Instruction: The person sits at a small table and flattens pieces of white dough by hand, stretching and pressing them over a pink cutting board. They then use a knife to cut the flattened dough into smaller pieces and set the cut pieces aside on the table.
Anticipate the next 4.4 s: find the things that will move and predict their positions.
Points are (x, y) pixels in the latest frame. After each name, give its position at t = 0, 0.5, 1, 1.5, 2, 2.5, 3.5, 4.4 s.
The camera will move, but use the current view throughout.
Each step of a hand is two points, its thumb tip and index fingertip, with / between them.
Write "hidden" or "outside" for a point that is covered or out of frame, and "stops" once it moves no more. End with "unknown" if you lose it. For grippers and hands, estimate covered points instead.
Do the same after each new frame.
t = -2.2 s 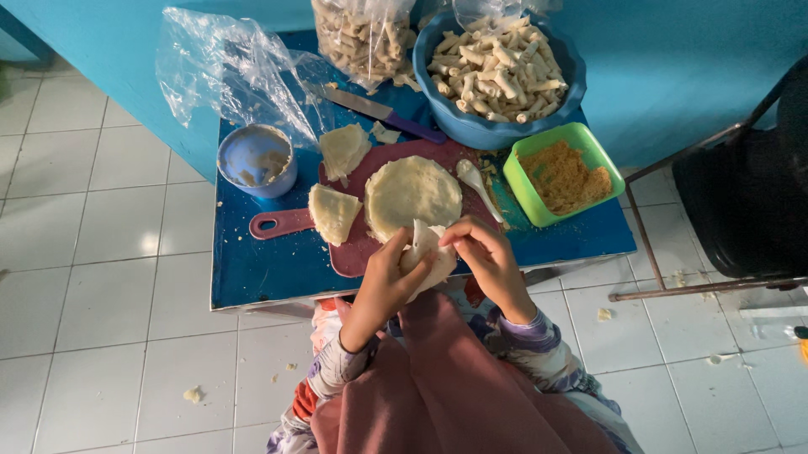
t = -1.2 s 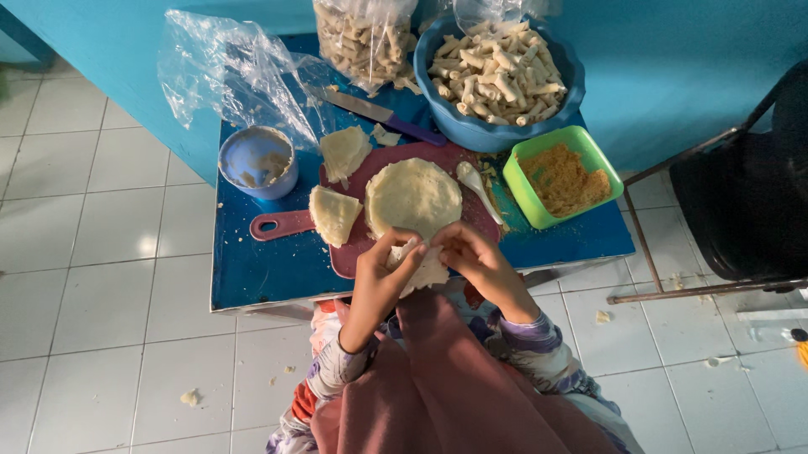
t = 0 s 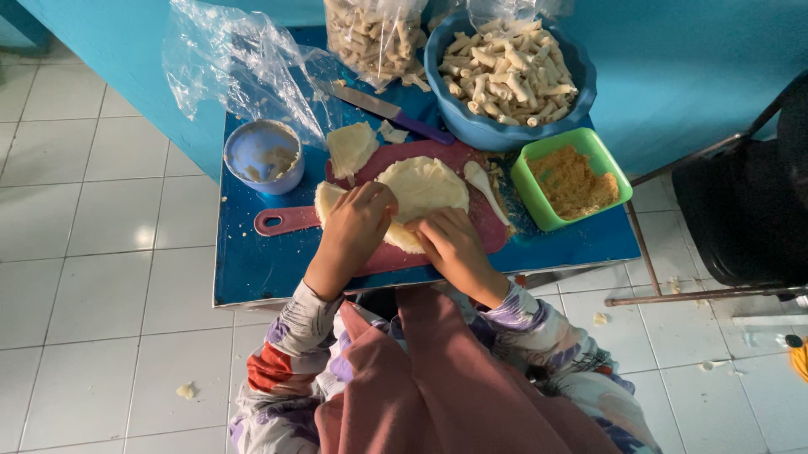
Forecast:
knife with purple handle: (389, 111) (389, 111) (389, 111) (391, 108) (432, 218) (437, 221) (437, 218) (422, 202)
thin white dough sheet: (410, 217) (424, 208) (428, 208) (420, 206) (420, 206) (420, 206) hidden hidden
left hand: (387, 214)/(390, 208) (403, 201)/(409, 183) (437, 221)/(444, 194) (377, 211)/(383, 178) (398, 238)/(403, 222) (396, 243)/(397, 205) (392, 207)/(376, 178) (406, 204)/(377, 174)
right hand: (421, 235)/(411, 228) (449, 190)/(439, 177) (438, 144)/(423, 124) (437, 137)/(430, 122) (463, 271)/(444, 225) (467, 276)/(443, 235) (461, 269)/(439, 227) (458, 239)/(427, 198)

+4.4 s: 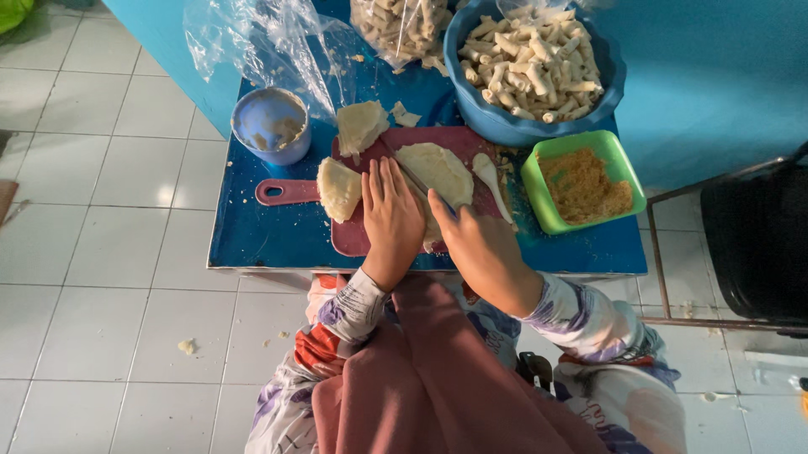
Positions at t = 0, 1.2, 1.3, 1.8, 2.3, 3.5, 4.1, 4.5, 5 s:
knife with purple handle: (422, 189) (441, 206) (438, 203) (428, 190) (447, 216) (458, 229) (468, 240) (463, 238) (501, 272)
left hand: (414, 191)/(389, 157) (412, 175)/(389, 143) (412, 174)/(387, 143) (411, 172)/(387, 140) (411, 176)/(388, 144) (409, 177)/(385, 145) (442, 178)/(452, 151) stops
right hand: (461, 232)/(434, 187) (480, 252)/(459, 215) (472, 249)/(453, 212) (460, 224)/(436, 189) (488, 265)/(464, 229) (506, 279)/(476, 244) (506, 286)/(478, 253) (505, 284)/(473, 250) (557, 329)/(526, 284)

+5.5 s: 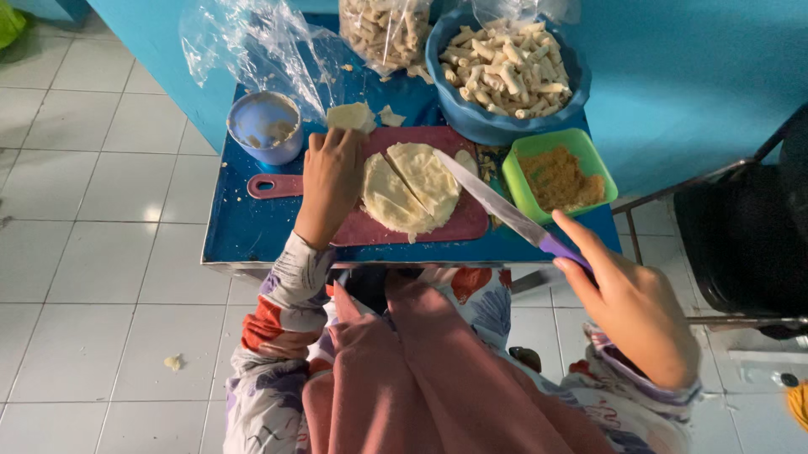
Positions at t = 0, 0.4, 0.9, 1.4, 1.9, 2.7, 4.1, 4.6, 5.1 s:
knife with purple handle: (518, 222) (454, 182) (453, 200) (421, 207) (379, 237) (374, 215) stops
half-round stack of dough sheets: (393, 199) (395, 199) (392, 205) (334, 182) (360, 190) (413, 163) (429, 184) (427, 184) (418, 188)
left hand: (364, 151)/(365, 140) (386, 185)/(368, 161) (372, 195)/(371, 175) (331, 181)/(340, 150) (369, 183)/(374, 151) (400, 174)/(409, 144) (432, 158)/(437, 143) (416, 182)/(429, 149) (398, 190)/(414, 159)
right hand: (564, 263)/(560, 213) (489, 222)/(484, 197) (487, 235)/(482, 213) (449, 255)/(450, 224) (385, 252)/(395, 215) (448, 143)/(432, 132) (454, 210)/(465, 184) (438, 210)/(464, 185) (425, 218)/(462, 169)

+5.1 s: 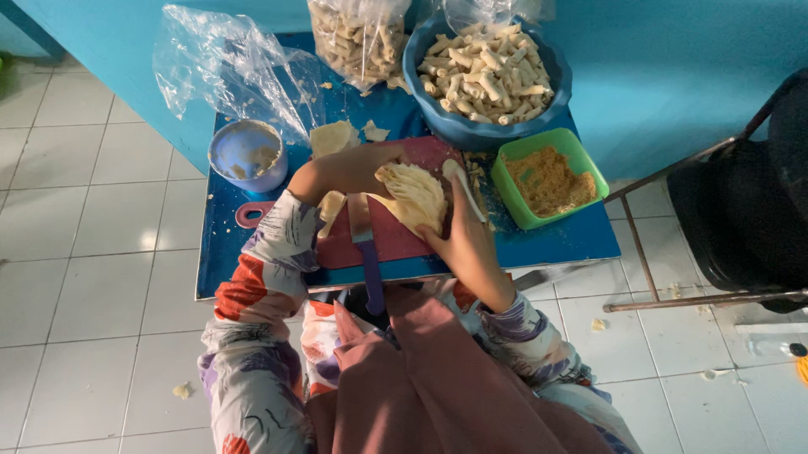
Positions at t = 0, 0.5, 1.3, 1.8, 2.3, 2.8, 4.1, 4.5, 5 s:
knife with purple handle: (364, 236) (364, 236) (364, 236) (364, 236) (364, 236) (364, 236) (364, 236) (364, 236) (418, 214)
stack of white dough sheets: (412, 197) (383, 188) (397, 177) (415, 186) (413, 189) (411, 188) (391, 176) (366, 162) (401, 147)
half-round stack of dough sheets: (409, 198) (395, 184) (405, 173) (421, 185) (422, 189) (421, 187) (409, 170) (377, 158) (405, 144)
left hand: (390, 201)/(403, 168) (382, 188)/(384, 157) (400, 171)/(412, 151) (430, 168)/(434, 147) (428, 173)/(430, 155) (421, 183)/(426, 147) (400, 188)/(390, 152) (380, 171)/(385, 143) (415, 138)/(393, 125)
right hand: (419, 227)/(452, 176) (427, 213)/(442, 180) (430, 210)/(462, 139) (437, 196)/(456, 164) (432, 202)/(455, 166) (430, 202)/(453, 163) (440, 182)/(437, 154) (403, 227)/(413, 199) (451, 258)/(440, 209)

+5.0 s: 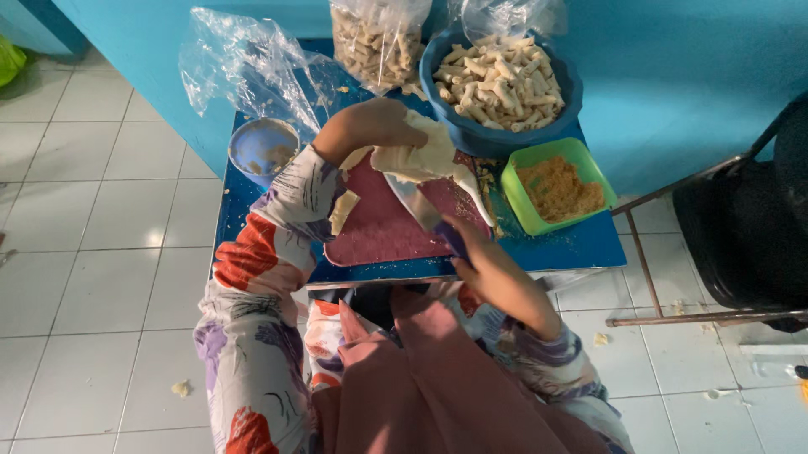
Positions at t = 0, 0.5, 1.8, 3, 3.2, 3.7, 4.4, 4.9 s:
knife with purple handle: (429, 216) (472, 224) (494, 261) (492, 254) (492, 253) (495, 254) (498, 250) (487, 191)
stack of white dough sheets: (415, 150) (404, 181) stops
half-round stack of dough sheets: (415, 150) (404, 181) hidden hidden hidden hidden hidden hidden
left hand: (426, 144)/(404, 131) (386, 189)/(397, 162) (414, 206)/(396, 158) (401, 202)/(394, 154) (404, 202)/(396, 153) (397, 215)/(383, 150) (382, 229)/(388, 169) (377, 209)/(387, 177)
right hand: (458, 263)/(449, 213) (504, 264)/(491, 222) (551, 310)/(530, 261) (545, 298)/(526, 253) (546, 299)/(526, 252) (546, 300)/(527, 253) (547, 294)/(530, 250) (525, 243)/(517, 205)

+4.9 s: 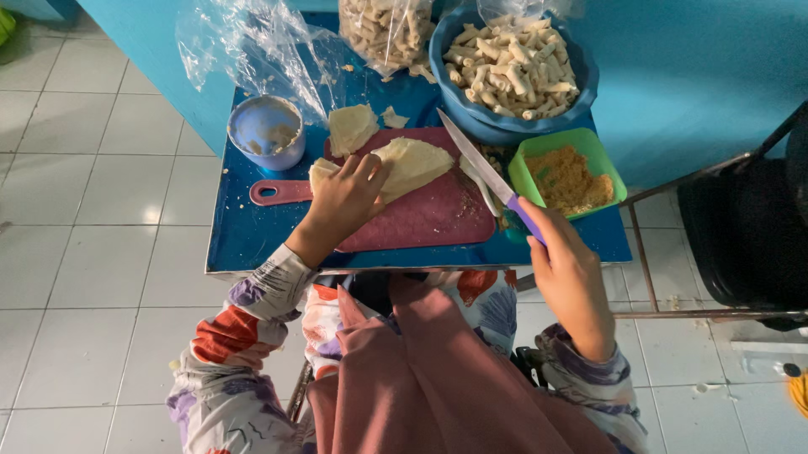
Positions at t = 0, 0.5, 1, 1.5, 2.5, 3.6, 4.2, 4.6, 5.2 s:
knife with purple handle: (494, 180) (476, 146) (494, 181) (498, 182) (504, 228) (484, 236) (460, 235) (443, 247) (430, 254)
stack of white dough sheets: (408, 168) (408, 167) (410, 168) (413, 165) (409, 166) (422, 154) (397, 148) (423, 148) (425, 161)
left hand: (379, 194)/(390, 161) (375, 202)/(391, 178) (378, 206)/(394, 170) (399, 195)/(395, 145) (387, 204)/(393, 164) (423, 153)/(412, 139) (396, 119)/(381, 116) (430, 149)/(417, 133) (442, 178)/(427, 143)
right hand: (529, 235)/(523, 196) (510, 200)/(491, 162) (525, 242)/(507, 199) (527, 238)/(514, 205) (548, 282)/(541, 251) (529, 282)/(513, 250) (492, 286)/(482, 250) (482, 298)/(469, 260) (474, 302)/(455, 263)

